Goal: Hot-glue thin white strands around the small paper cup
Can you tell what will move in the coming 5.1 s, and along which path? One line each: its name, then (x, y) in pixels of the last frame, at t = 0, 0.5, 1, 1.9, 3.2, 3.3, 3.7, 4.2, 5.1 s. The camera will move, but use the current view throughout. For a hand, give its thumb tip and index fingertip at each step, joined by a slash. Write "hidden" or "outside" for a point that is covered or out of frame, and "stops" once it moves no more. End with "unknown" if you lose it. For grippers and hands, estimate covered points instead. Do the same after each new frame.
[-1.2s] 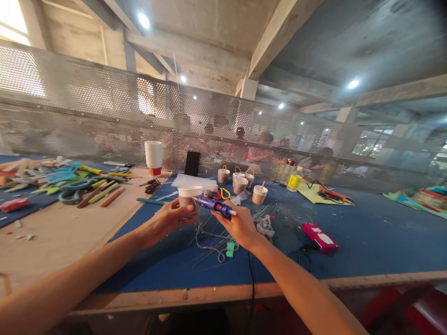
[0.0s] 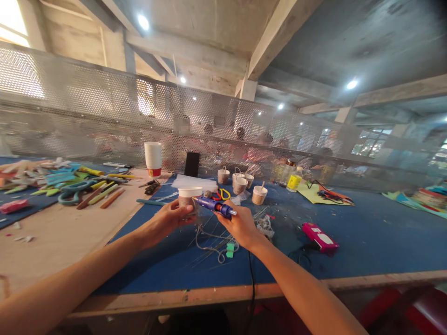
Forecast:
small paper cup wrapped with cord: (189, 199) (189, 199) (188, 198) (188, 198) (187, 198) (187, 198) (187, 197) (186, 198) (175, 212)
blue hot glue gun: (217, 207) (217, 206) (217, 206) (218, 205) (218, 205) (218, 205) (219, 204) (231, 192) (223, 220)
left hand: (193, 207)/(197, 202) (193, 207)/(197, 201) (192, 207)/(196, 200) (192, 207)/(196, 200) (191, 206)/(196, 199) (192, 206)/(196, 200) (191, 206)/(196, 199) (190, 206)/(193, 202) (179, 224)/(183, 216)
right hand: (218, 212)/(222, 214) (219, 212)/(222, 213) (219, 212)/(223, 213) (219, 211)/(222, 211) (219, 211)/(222, 210) (219, 211)/(222, 211) (220, 210)/(222, 209) (227, 198)/(230, 197) (228, 217)/(235, 220)

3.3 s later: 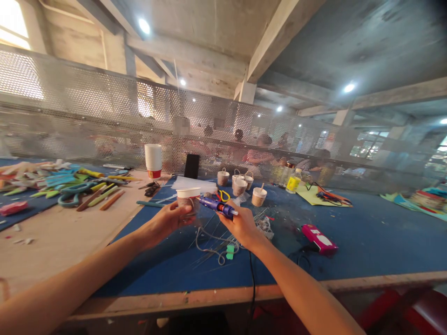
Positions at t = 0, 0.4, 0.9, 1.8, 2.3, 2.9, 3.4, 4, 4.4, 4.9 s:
small paper cup wrapped with cord: (188, 200) (188, 199) (187, 200) (176, 214) (173, 213) (177, 215) stops
blue hot glue gun: (219, 207) (219, 206) (231, 195) (221, 230) (226, 260) stops
left hand: (192, 208)/(196, 201) (192, 207)/(196, 201) (191, 208)/(193, 204) (180, 226)/(184, 218) (177, 223)/(183, 212) (180, 224)/(186, 214) (180, 225)/(186, 215) stops
right hand: (220, 213)/(222, 212) (220, 212)/(222, 211) (227, 200)/(230, 199) (228, 219)/(235, 222) (178, 222)/(190, 216) (192, 213)/(195, 215) stops

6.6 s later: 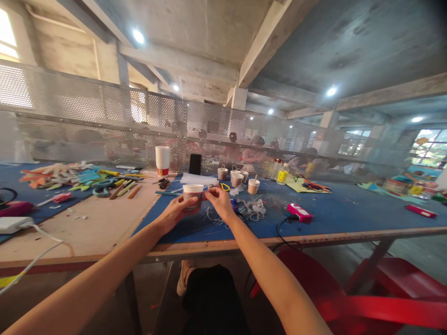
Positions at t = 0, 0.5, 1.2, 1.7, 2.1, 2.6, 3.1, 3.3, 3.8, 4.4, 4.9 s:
blue hot glue gun: (233, 203) (233, 203) (233, 203) (233, 203) (223, 202) (231, 178) (219, 181) (213, 189) (213, 192) stops
left hand: (198, 199)/(201, 194) (197, 199)/(201, 194) (194, 199)/(199, 195) (191, 199)/(196, 193) (190, 198)/(195, 192) (190, 198)/(195, 188) (190, 197)/(194, 192) stops
right hand: (205, 193)/(206, 195) (204, 193)/(206, 195) (202, 196)/(203, 196) (231, 194)/(232, 196) (228, 205)/(236, 209) (233, 187)/(235, 186) (219, 189)/(216, 192) (212, 195)/(214, 202) (212, 198)/(215, 205) (211, 199)/(213, 203) (211, 199)/(213, 201)

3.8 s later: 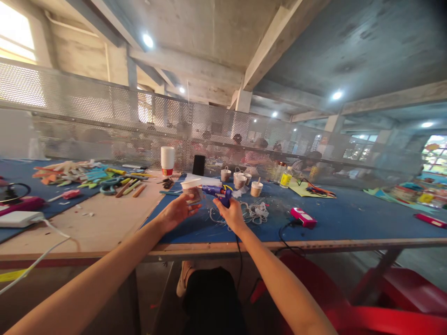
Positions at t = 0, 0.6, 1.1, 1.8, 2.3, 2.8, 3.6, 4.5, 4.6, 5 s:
blue hot glue gun: (219, 194) (219, 194) (219, 194) (220, 194) (220, 194) (221, 194) (221, 194) (221, 194) (223, 191) (230, 191)
right hand: (215, 199)/(218, 207) (215, 201)/(217, 205) (215, 201)/(216, 202) (216, 200)/(217, 202) (216, 200)/(217, 202) (216, 200)/(217, 201) (217, 199)/(218, 203) (218, 199)/(219, 203) (219, 197)/(220, 201) (228, 195)/(228, 201)

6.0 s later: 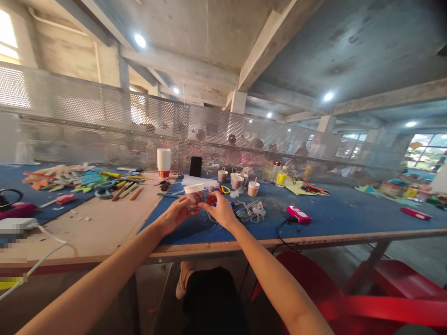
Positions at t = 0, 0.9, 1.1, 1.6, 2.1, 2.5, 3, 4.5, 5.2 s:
right hand: (202, 203)/(207, 199) (209, 195)/(210, 197) (210, 194)/(211, 197) (210, 194)/(212, 197) (211, 195)/(212, 197) (211, 196)/(212, 198) (210, 196)/(212, 198) (207, 198)/(208, 198) (209, 200)/(207, 204)

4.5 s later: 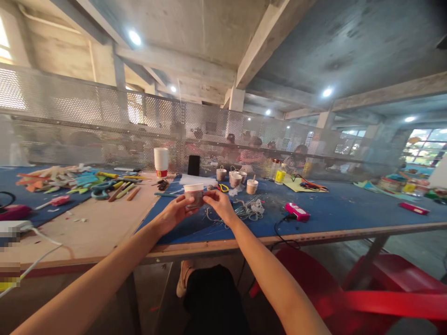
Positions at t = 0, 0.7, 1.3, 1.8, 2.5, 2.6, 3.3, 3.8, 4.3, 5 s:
blue hot glue gun: hidden hidden (222, 204) (221, 201) (218, 194) stops
right hand: (204, 197)/(205, 196) (206, 198)/(205, 203) (223, 205)/(232, 207) unknown

